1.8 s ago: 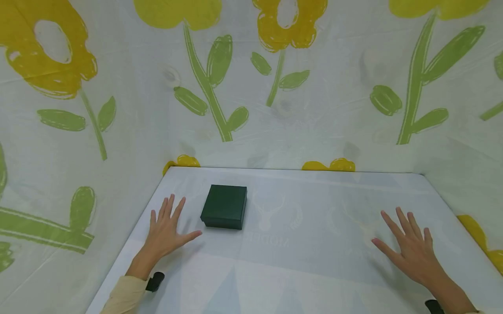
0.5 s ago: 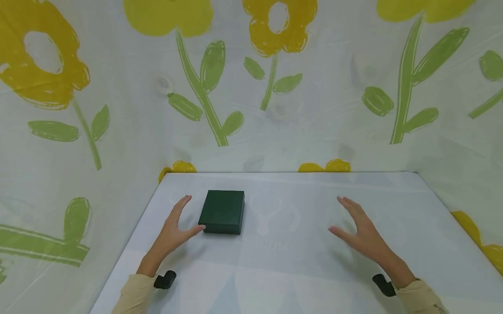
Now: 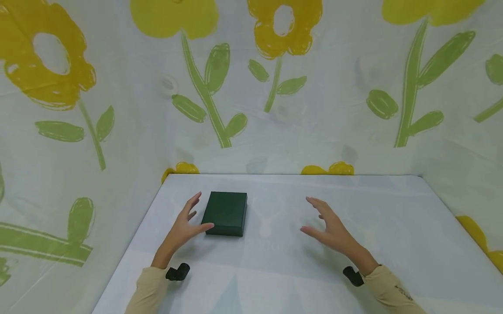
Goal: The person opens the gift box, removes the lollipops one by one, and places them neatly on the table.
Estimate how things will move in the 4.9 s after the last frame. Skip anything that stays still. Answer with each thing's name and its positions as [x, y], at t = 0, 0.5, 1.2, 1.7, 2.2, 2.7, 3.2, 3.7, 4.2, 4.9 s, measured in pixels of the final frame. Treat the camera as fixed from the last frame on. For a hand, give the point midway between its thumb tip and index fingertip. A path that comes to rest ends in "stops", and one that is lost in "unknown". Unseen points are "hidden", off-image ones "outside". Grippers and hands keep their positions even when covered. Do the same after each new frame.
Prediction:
dark green box lid: [226, 210] [226, 210] [226, 210] [224, 211] [225, 212] [226, 212] [226, 211] [226, 202] [236, 194] [250, 187]
left hand: [205, 209] [211, 207] [212, 208] [212, 211] [213, 212] [215, 214] [214, 211] [213, 203] [222, 193] [235, 186]
right hand: [302, 214] [273, 213] [243, 208] [240, 214] [240, 215] [242, 215] [242, 212] [246, 205] [255, 198] [269, 190]

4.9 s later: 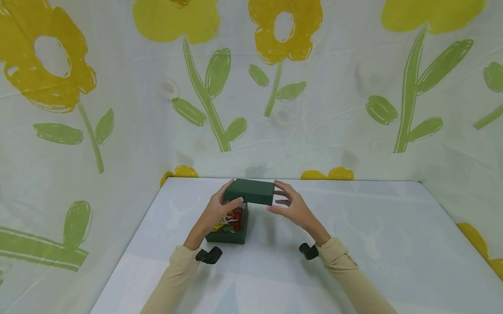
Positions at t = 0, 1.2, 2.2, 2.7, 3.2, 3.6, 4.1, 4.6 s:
dark green box lid: [250, 191] [273, 180] [281, 176] [284, 181] [284, 186] stops
left hand: [235, 189] [252, 183] [263, 189] [268, 191] [268, 194] [268, 195] [267, 196] [260, 196]
right hand: [269, 195] [288, 188] [296, 187] [299, 191] [300, 194] [300, 196] [305, 196] [305, 196]

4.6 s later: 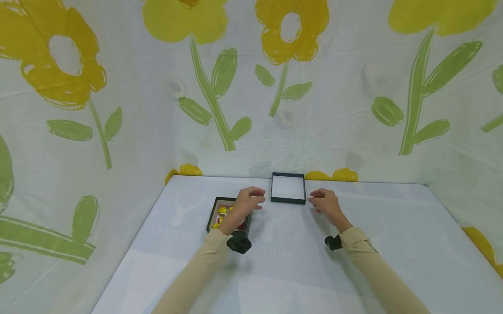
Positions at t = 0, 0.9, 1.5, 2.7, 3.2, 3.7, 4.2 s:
left hand: [264, 196] [248, 194] [228, 191] [228, 206] [233, 216] [234, 218] [233, 220]
right hand: [309, 197] [297, 198] [279, 201] [242, 215] stops

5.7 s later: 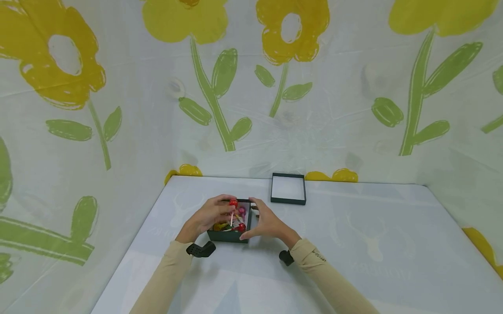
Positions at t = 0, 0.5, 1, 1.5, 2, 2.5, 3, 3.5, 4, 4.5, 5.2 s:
red lollipop: [233, 204] [225, 203] [211, 199] [206, 199] [198, 198] [188, 199] [176, 199] [171, 201] stops
left hand: [233, 203] [224, 201] [210, 198] [204, 197] [197, 196] [186, 198] [174, 198] [169, 201] [165, 199] [165, 197] [195, 189]

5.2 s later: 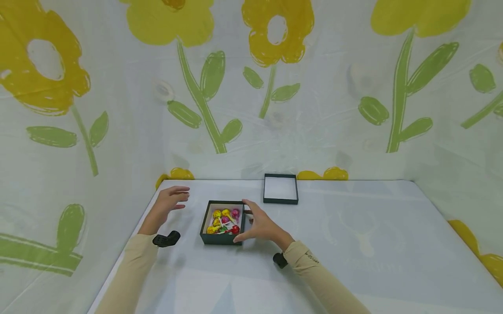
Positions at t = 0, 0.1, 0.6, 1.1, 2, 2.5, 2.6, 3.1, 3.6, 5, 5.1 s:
pink lollipop: [235, 213] [235, 213] [235, 213] [235, 213] [235, 213] [237, 213] [238, 213] [239, 212] [238, 211] [201, 204] [198, 204]
left hand: [186, 192] [189, 192] [203, 193] [214, 197] [229, 207] [235, 212] [236, 213] [237, 213] [238, 212] [200, 203] [198, 203]

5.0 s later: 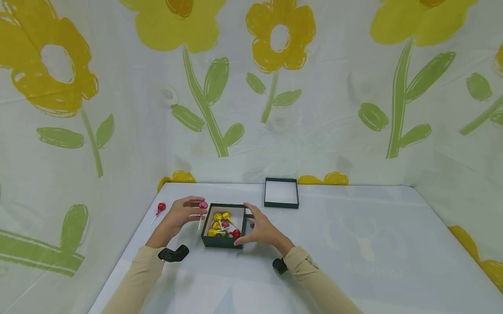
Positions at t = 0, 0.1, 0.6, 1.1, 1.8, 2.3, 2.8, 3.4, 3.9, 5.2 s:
pink lollipop: [203, 206] [200, 206] [180, 205] [172, 204] [172, 203] [177, 205] stops
left hand: [202, 205] [199, 205] [178, 205] [171, 204] [170, 204] [174, 205] [175, 205] [178, 196] [192, 198] [224, 211]

